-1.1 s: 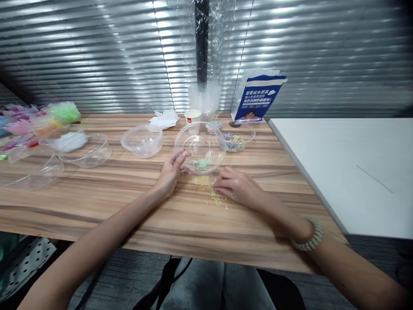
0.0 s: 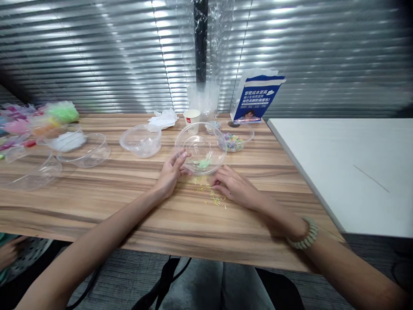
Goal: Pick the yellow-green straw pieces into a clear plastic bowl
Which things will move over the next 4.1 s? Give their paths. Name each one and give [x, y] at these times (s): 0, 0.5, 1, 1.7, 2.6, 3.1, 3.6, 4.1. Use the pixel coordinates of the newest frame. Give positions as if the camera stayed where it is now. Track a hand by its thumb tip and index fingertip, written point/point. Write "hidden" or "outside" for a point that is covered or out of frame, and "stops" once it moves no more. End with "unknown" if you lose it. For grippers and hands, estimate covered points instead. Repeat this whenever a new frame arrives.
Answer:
clear plastic bowl with green straw pieces: [201, 149] [198, 148] [209, 157] [194, 142] [194, 142] [199, 146] stops
left hand: [186, 154]/[186, 149] [185, 153]/[185, 149] [195, 161]/[196, 154] [180, 149]/[180, 144] [180, 149]/[181, 145] [185, 151]/[186, 148] [185, 152]/[184, 147] [185, 154]/[183, 146]
right hand: [215, 185]/[215, 188] [219, 178]/[215, 180] [223, 167]/[218, 169] [219, 173]/[217, 173] [213, 173]/[212, 176] [224, 157]/[220, 151] [210, 178]/[209, 178] [208, 178]/[208, 180]

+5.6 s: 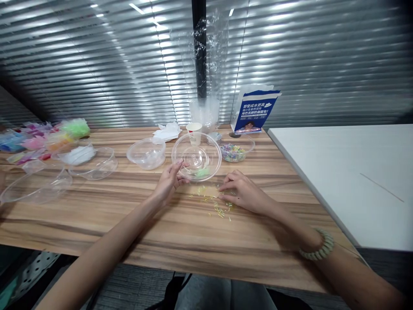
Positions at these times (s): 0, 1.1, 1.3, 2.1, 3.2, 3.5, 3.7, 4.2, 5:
clear plastic bowl with green straw pieces: [197, 158] [204, 162] [209, 168] [214, 173] [213, 173] [193, 152] [186, 150] [192, 152] [198, 157]
left hand: [182, 161]/[186, 163] [190, 167]/[190, 162] [196, 171]/[194, 164] [201, 176]/[199, 167] [200, 176]/[198, 166] [178, 157]/[182, 157] [172, 153]/[177, 155] [177, 157]/[180, 156] [183, 161]/[187, 162]
right hand: [221, 197]/[219, 193] [227, 181]/[226, 181] [227, 180]/[226, 181] [224, 184]/[219, 185] [228, 178]/[221, 176] [233, 172]/[228, 169] [225, 182]/[222, 182] [223, 180]/[222, 184] [240, 189]/[238, 192]

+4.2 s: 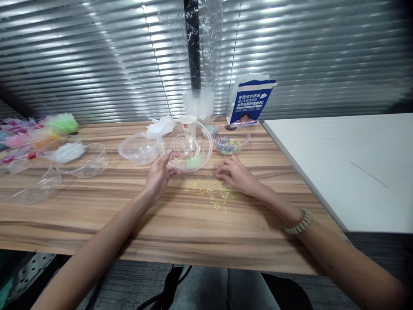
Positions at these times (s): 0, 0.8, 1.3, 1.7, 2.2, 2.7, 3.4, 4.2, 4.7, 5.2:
clear plastic bowl with green straw pieces: [186, 146] [192, 151] [193, 152] [206, 163] [211, 170] [206, 164] [206, 166] [209, 168] stops
left hand: [170, 151]/[174, 151] [177, 156]/[181, 156] [178, 156]/[182, 157] [190, 165]/[192, 159] [194, 171]/[195, 161] [190, 166]/[192, 159] [190, 167]/[192, 160] [196, 170]/[195, 161] stops
right hand: [218, 174]/[217, 177] [235, 182]/[234, 185] [234, 184]/[232, 189] [242, 155]/[239, 158] [239, 159]/[232, 158] [239, 193]/[237, 193] [235, 188]/[236, 195] [225, 173]/[223, 174] [224, 174]/[222, 176] [223, 174]/[217, 174]

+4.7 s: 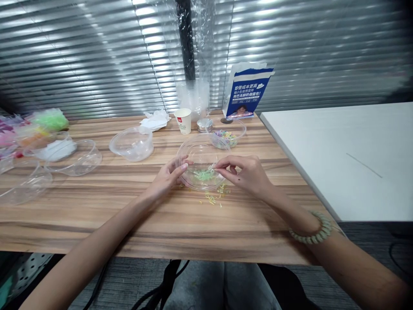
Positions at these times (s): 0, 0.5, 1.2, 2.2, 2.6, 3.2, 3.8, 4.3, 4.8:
clear plastic bowl with green straw pieces: [203, 163] [205, 164] [205, 164] [194, 150] [191, 148] [195, 153] [202, 161] [193, 151] [194, 151]
left hand: [189, 165]/[189, 156] [189, 165]/[191, 157] [190, 166]/[191, 157] [177, 154]/[181, 151] [175, 153]/[180, 151] [180, 158]/[181, 151] [185, 164]/[186, 153] [177, 155]/[179, 150] [177, 156]/[180, 151]
right hand: [218, 169]/[216, 171] [217, 168]/[212, 169] [215, 170]/[209, 170] [227, 173]/[226, 177] [229, 190]/[227, 195] [225, 176]/[223, 182] [231, 155]/[225, 155] [221, 191]/[222, 194] [223, 189]/[224, 192]

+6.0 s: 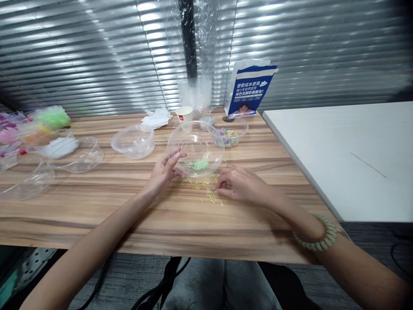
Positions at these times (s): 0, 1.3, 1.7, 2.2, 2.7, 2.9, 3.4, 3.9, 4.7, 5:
clear plastic bowl with green straw pieces: [196, 150] [196, 150] [195, 149] [194, 148] [200, 155] [201, 156] [207, 163] [206, 163] [206, 160] [207, 156]
left hand: [179, 154]/[182, 149] [179, 154]/[182, 149] [178, 153]/[182, 149] [178, 153]/[181, 148] [184, 157]/[186, 151] [186, 158]/[187, 151] [191, 166]/[192, 154] [190, 165]/[192, 154] [190, 174]/[189, 149] [192, 180]/[185, 148]
right hand: [219, 190]/[219, 193] [226, 186]/[224, 191] [222, 186]/[222, 192] [225, 177]/[222, 183] [220, 170]/[218, 172] [220, 170]/[218, 173] [220, 170]/[216, 172] [223, 166]/[215, 167] [228, 162]/[222, 158] [235, 156]/[231, 156]

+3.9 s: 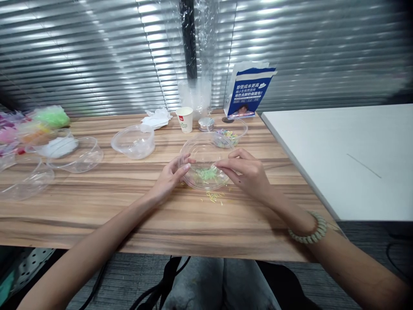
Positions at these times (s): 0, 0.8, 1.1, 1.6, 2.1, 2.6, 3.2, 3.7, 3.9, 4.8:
clear plastic bowl with green straw pieces: [206, 163] [206, 160] [207, 156] [208, 158] [210, 160] [210, 158] [213, 161] [216, 162] [216, 162] [195, 146]
left hand: [191, 165]/[192, 155] [191, 174]/[190, 149] [193, 180]/[186, 148] [198, 178]/[188, 156] [202, 181]/[191, 159] [202, 178]/[190, 157] [204, 180]/[192, 158] [205, 181]/[195, 159] [206, 182]/[196, 159] [183, 157]/[180, 149]
right hand: [223, 166]/[215, 167] [229, 162]/[222, 159] [235, 156]/[231, 156] [218, 163]/[213, 160] [216, 162]/[212, 163] [214, 168]/[209, 169] [210, 176]/[208, 180] [208, 176]/[209, 180] [207, 176]/[209, 179] [229, 159]/[224, 161]

